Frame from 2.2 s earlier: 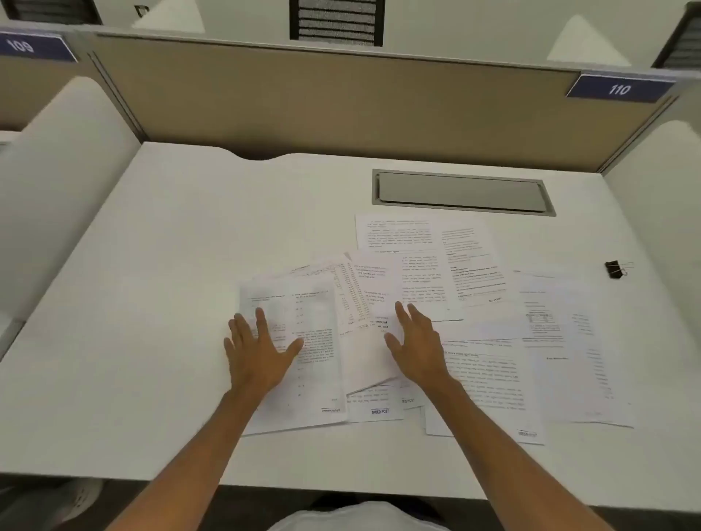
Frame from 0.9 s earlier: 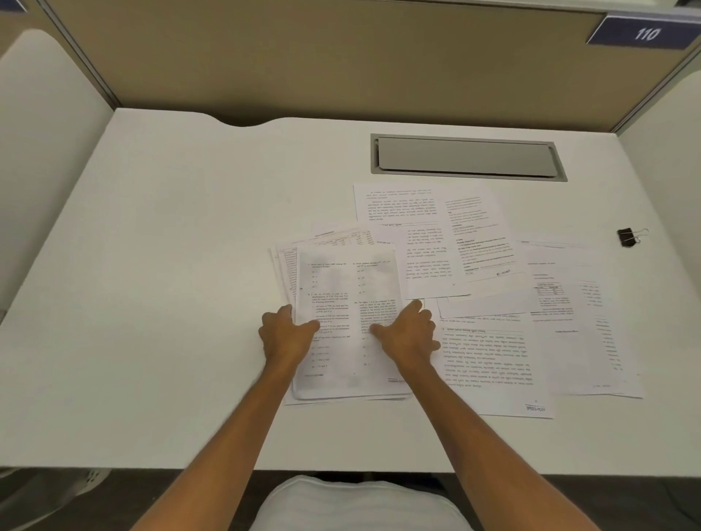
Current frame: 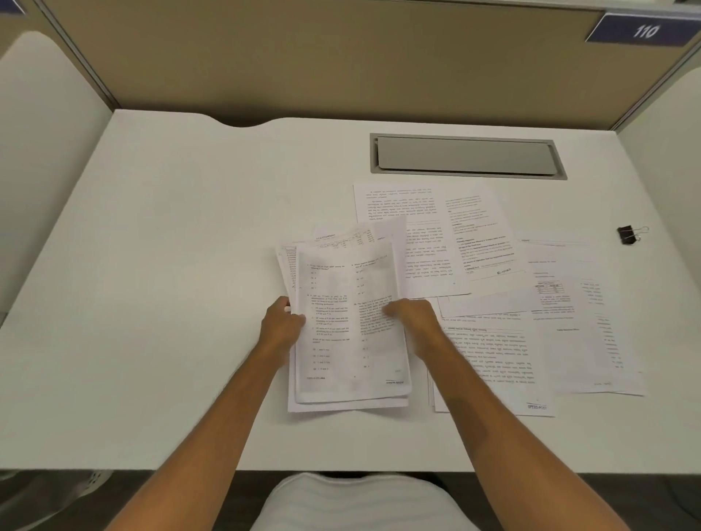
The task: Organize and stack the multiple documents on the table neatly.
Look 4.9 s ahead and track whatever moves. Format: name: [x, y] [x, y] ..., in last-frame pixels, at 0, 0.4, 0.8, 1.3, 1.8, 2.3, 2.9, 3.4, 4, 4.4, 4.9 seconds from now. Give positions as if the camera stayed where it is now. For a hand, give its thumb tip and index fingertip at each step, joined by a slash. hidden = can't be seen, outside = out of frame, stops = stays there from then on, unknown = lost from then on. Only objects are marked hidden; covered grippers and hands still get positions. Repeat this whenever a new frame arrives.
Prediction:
stack of printed papers: [349, 320] [354, 279] [359, 237] [358, 254] [361, 259] [365, 259] [369, 249] [419, 229] [417, 238] [414, 245] [429, 244]
left hand: [302, 318]/[303, 305] [301, 295]/[302, 267] [299, 272]/[294, 240] [316, 270]/[296, 238] [313, 263]/[301, 238] [306, 293]/[306, 261] [304, 286]/[309, 286] [369, 247]/[367, 244] [372, 244]/[374, 240] [373, 254]/[368, 250] [379, 258]/[377, 249]
right hand: [381, 310]/[386, 312] [397, 292]/[394, 279] [404, 266]/[401, 254] [387, 276]/[409, 246] [399, 272]/[408, 250] [406, 291]/[406, 262] [426, 286]/[424, 274] [465, 256]/[470, 257] [458, 245]/[467, 239] [454, 245]/[454, 249] [469, 251]/[469, 241]

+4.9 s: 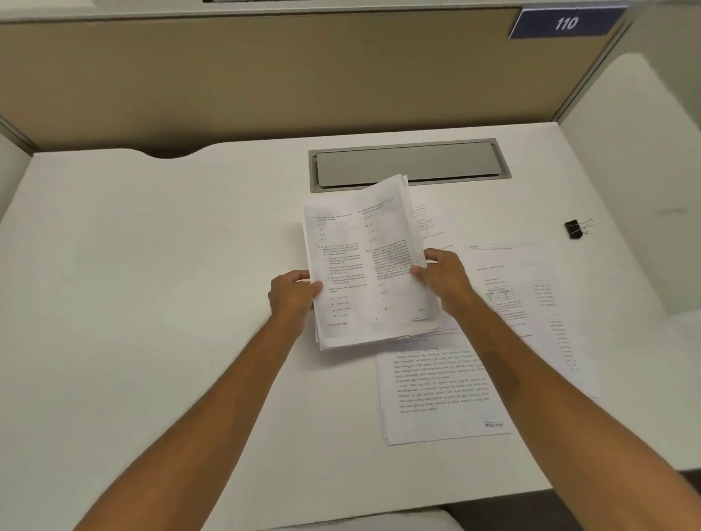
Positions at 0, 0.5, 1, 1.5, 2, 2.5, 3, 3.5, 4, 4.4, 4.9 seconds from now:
stack of printed papers: [369, 266] [414, 248] [427, 257] [428, 257] [439, 241] [443, 282] [439, 336] [439, 337] [443, 331] [481, 313] [524, 310]
left hand: [317, 287]/[315, 277] [366, 271]/[361, 264] [392, 273]/[384, 266] [388, 272]/[383, 269] [393, 266]/[379, 257] [391, 295]/[385, 290] [392, 342]/[385, 338] [386, 346]/[371, 336] [387, 346]/[393, 329] [429, 329]/[431, 313] [479, 318]/[481, 305]
right hand: [411, 269]/[412, 257] [461, 251]/[464, 248] [468, 256]/[466, 254] [464, 251]/[469, 250] [479, 253]/[479, 244] [487, 290]/[488, 278] [479, 342]/[489, 336] [484, 343]/[491, 333] [493, 339]/[493, 329] [539, 326]/[535, 319] [576, 327]/[570, 322]

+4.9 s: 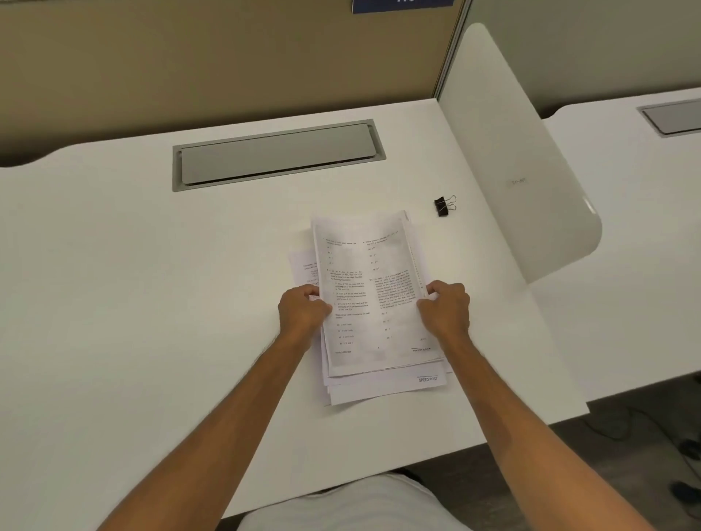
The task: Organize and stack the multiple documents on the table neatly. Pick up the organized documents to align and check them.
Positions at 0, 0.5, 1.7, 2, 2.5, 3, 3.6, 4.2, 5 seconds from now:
stack of printed papers: [373, 293] [382, 281] [347, 221] [311, 221] [300, 251] [290, 254] [290, 253] [288, 252] [293, 244]
left hand: [329, 306]/[328, 293] [331, 292]/[326, 276] [294, 257]/[298, 240] [253, 263]/[255, 247] [244, 276]/[240, 253] [229, 242]/[212, 242] [192, 208]/[203, 216] [179, 205]/[203, 216] [229, 258]/[225, 247]
right hand: [426, 305]/[421, 300] [425, 288]/[428, 283] [399, 253]/[397, 219] [370, 244]/[359, 218] [354, 255]/[348, 232] [342, 223]/[356, 214] [354, 173]/[361, 199] [350, 168]/[354, 202] [352, 238]/[344, 217]

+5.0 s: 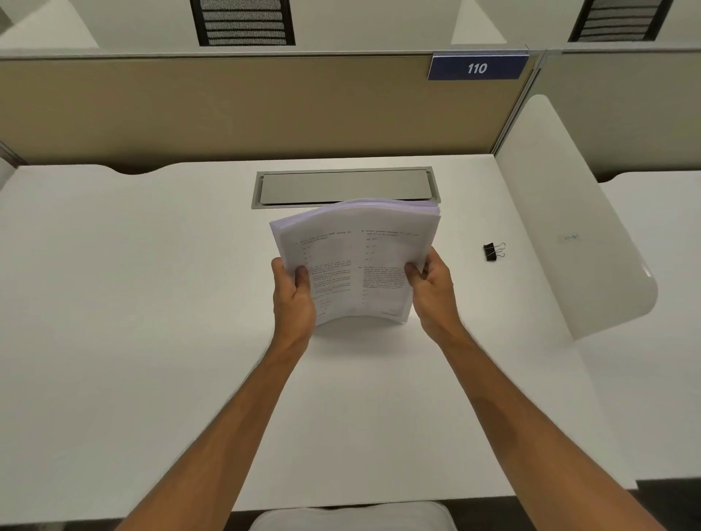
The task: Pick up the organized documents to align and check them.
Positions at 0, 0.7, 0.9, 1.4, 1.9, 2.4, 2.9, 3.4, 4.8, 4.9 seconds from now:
stack of printed papers: [357, 264] [356, 272] [357, 271] [357, 268] [356, 266] [359, 270] [357, 274] [351, 291] stops
left hand: [302, 267]/[302, 258] [306, 283]/[301, 270] [311, 293]/[304, 279] [309, 297]/[304, 277] [308, 276]/[304, 262] [301, 290]/[304, 277] [298, 290]/[299, 282] [294, 299]/[294, 284] [266, 295]/[262, 282] [267, 304]/[266, 287]
right hand: [408, 266]/[403, 247] [403, 280]/[403, 254] [402, 291]/[401, 260] [401, 290]/[400, 261] [406, 278]/[401, 251] [408, 281]/[401, 258] [411, 286]/[400, 268] [404, 299]/[423, 277] [437, 289]/[435, 274] [436, 290]/[432, 276]

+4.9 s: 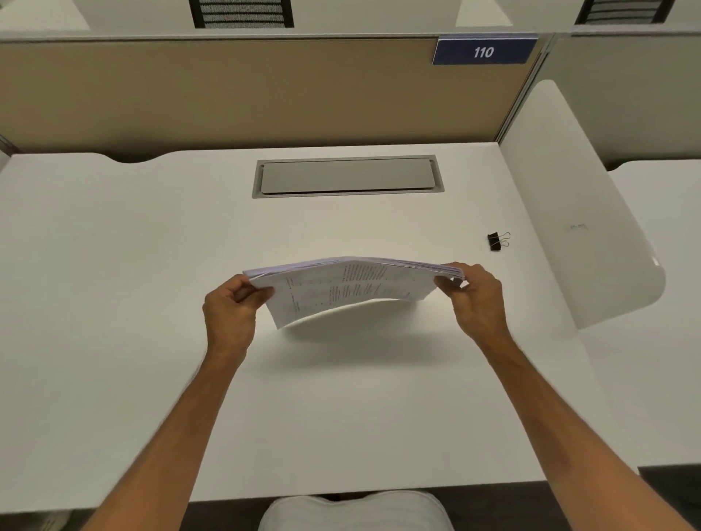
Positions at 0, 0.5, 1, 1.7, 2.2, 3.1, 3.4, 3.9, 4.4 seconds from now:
stack of printed papers: [353, 284] [348, 290] [349, 280] [349, 277] [351, 284] [351, 292] [366, 283] [384, 285] [390, 282]
left hand: [271, 294]/[270, 276] [265, 295]/[274, 281] [259, 294]/[268, 285] [260, 297]/[270, 296] [264, 305]/[272, 293] [261, 287]/[267, 286] [261, 296]/[268, 300] [296, 292]/[295, 296] [308, 270]/[303, 270]
right hand: [441, 279]/[438, 265] [428, 280]/[416, 267] [426, 285]/[417, 266] [425, 286]/[417, 264] [432, 295]/[422, 275] [433, 302]/[419, 284] [439, 315]/[432, 293] [442, 334]/[439, 311] [445, 354]/[443, 328]

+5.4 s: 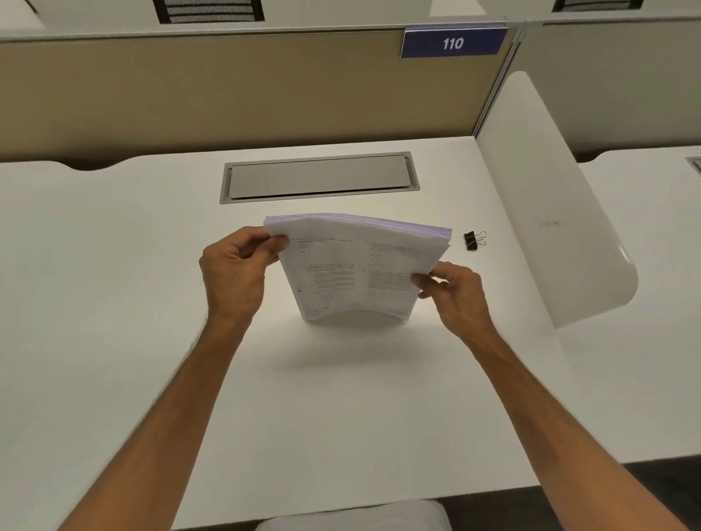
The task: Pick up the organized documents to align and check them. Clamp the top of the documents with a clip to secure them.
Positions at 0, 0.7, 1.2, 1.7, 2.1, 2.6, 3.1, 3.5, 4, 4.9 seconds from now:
stack of printed papers: [357, 269] [357, 256] [356, 262] [359, 281] [362, 341] [365, 348] [379, 343] [380, 342] stops
black binder clip: [471, 241] [471, 241] [471, 241] [471, 241] [471, 241] [471, 241] [471, 241] [472, 239] [437, 235] [372, 250]
left hand: [282, 240]/[281, 232] [278, 239]/[279, 224] [275, 238]/[277, 225] [278, 230]/[282, 224] [301, 288]/[301, 287] [311, 285]/[309, 286] [332, 273]/[333, 270] [334, 271]/[335, 268] [338, 269]/[340, 265] [345, 265]/[344, 261]
right hand: [417, 276]/[411, 263] [425, 265]/[419, 252] [424, 268]/[420, 254] [428, 262]/[422, 256] [416, 319]/[411, 319] [418, 328]/[412, 328] [471, 271]/[468, 272] [478, 231]/[483, 235] [441, 230]/[447, 229] [374, 248]/[375, 233]

